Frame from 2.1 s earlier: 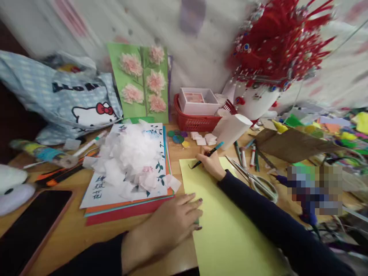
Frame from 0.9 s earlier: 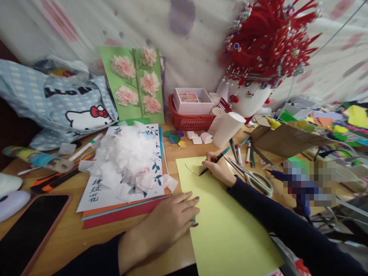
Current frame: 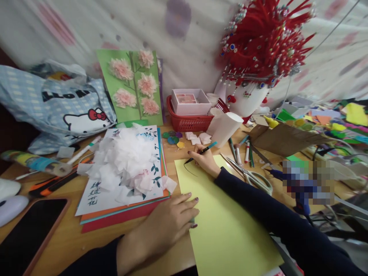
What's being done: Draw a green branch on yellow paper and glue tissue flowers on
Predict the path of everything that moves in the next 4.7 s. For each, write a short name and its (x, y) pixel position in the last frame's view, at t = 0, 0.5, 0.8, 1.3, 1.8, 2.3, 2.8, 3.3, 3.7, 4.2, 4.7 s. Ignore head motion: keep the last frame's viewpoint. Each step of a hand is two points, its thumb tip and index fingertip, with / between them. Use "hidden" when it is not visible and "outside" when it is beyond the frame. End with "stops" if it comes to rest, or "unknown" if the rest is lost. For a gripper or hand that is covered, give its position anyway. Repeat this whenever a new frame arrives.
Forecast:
black marker with teal cap: (201, 153) (203, 153) (200, 154) (206, 158) (207, 155) (203, 155) (209, 158) (212, 157) (219, 161) (238, 159) (236, 160)
left hand: (195, 224)/(199, 215) (194, 222)/(199, 215) (195, 225)/(199, 215) (193, 221)/(199, 215) (194, 220)/(199, 214) (193, 221)/(199, 213) (193, 220)/(200, 213) (193, 221)/(200, 213) (192, 224)/(199, 212) (190, 229)/(197, 217) (190, 230)/(195, 218)
right hand: (189, 152)/(197, 156) (192, 153)/(201, 156) (189, 154)/(198, 157) (195, 160)/(202, 162) (194, 157)/(203, 159) (193, 158)/(200, 159) (198, 162)/(206, 162) (202, 161)/(210, 161) (203, 158)/(214, 165) (223, 154)/(232, 163) (218, 153)/(219, 158)

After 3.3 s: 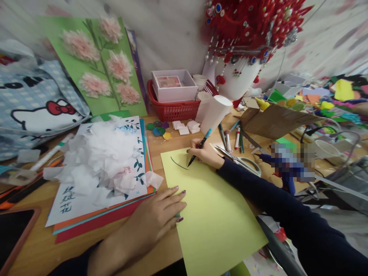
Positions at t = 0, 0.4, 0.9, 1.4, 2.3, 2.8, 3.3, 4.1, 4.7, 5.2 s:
black marker with teal cap: (200, 147) (206, 150) (226, 147) (223, 148) (204, 145) (202, 138) (205, 140) stops
left hand: (179, 216)/(187, 206) (179, 218)/(187, 204) (177, 223)/(184, 210) (176, 225)/(182, 212) (176, 231)/(188, 220) stops
right hand: (189, 152)/(197, 152) (189, 149)/(202, 155) (210, 142)/(220, 151) (203, 143)/(206, 147) (189, 151)/(197, 153) (185, 141)/(195, 145) (188, 140)/(201, 144) (188, 140)/(200, 144) (188, 139)/(200, 145) (189, 142)/(201, 146)

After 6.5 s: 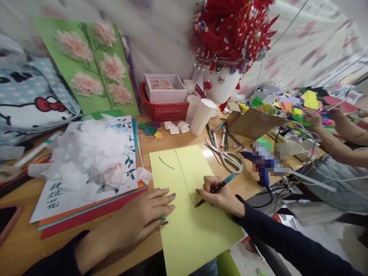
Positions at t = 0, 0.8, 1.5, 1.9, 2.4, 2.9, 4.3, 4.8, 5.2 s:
black marker with teal cap: (216, 189) (201, 148) (206, 169) (206, 170) (212, 183) (221, 208) (218, 198) (213, 188) (208, 178)
yellow paper sheet: (190, 199) (183, 181) (181, 177) stops
left hand: (164, 220)/(176, 210) (170, 215)/(177, 202) (167, 211)/(175, 199) stops
right hand: (195, 191)/(212, 194) (186, 147)/(191, 152) (190, 166)/(203, 174) (188, 168)/(202, 176) (192, 181)/(208, 189) (199, 207)/(219, 214) (198, 195)/(214, 204) (193, 187)/(208, 196) (189, 177)/(203, 185)

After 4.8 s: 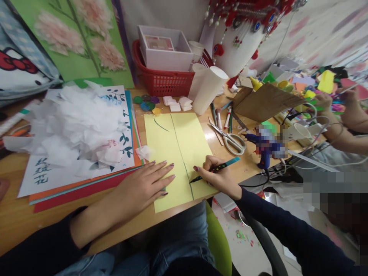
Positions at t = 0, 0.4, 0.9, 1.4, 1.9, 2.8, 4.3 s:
black marker with teal cap: (215, 169) (210, 159) (211, 160) (213, 164) (213, 164) (216, 168) (212, 157)
right hand: (194, 167)/(209, 176) (190, 158)/(205, 166) (191, 159)/(206, 166) (193, 162)/(208, 171) (194, 161)/(207, 171) (195, 165)/(209, 174) (191, 154)/(203, 163)

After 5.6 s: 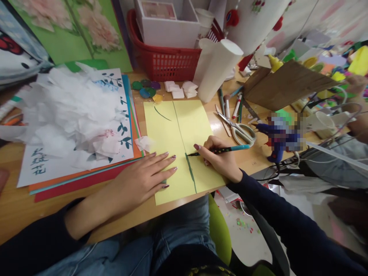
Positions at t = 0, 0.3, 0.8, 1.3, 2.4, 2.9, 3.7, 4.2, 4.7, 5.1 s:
black marker with teal cap: (219, 150) (217, 149) (218, 150) (223, 162) (224, 168) (228, 176) (229, 178) (229, 178) (229, 178) (231, 181)
right hand: (195, 146)/(208, 156) (195, 144)/(208, 154) (195, 145)/(207, 155) (198, 158)/(212, 169) (200, 165)/(215, 174) (203, 174)/(220, 183) (203, 173)/(217, 184) (203, 173)/(218, 183) (204, 175)/(219, 184) (206, 183)/(222, 190)

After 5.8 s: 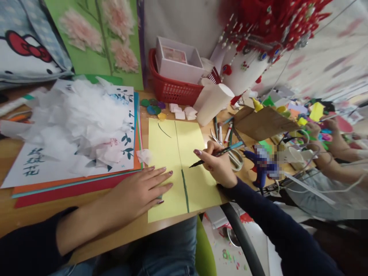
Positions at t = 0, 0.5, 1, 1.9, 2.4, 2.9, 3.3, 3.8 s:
black marker with teal cap: (216, 155) (206, 158) (206, 157) stops
left hand: (162, 197)/(172, 187) (159, 191)/(172, 186) (159, 191)/(172, 186) stops
right hand: (195, 151)/(212, 160) (187, 155)/(204, 163) (187, 154)/(203, 162) (186, 153)/(202, 162) (187, 151)/(201, 161) stops

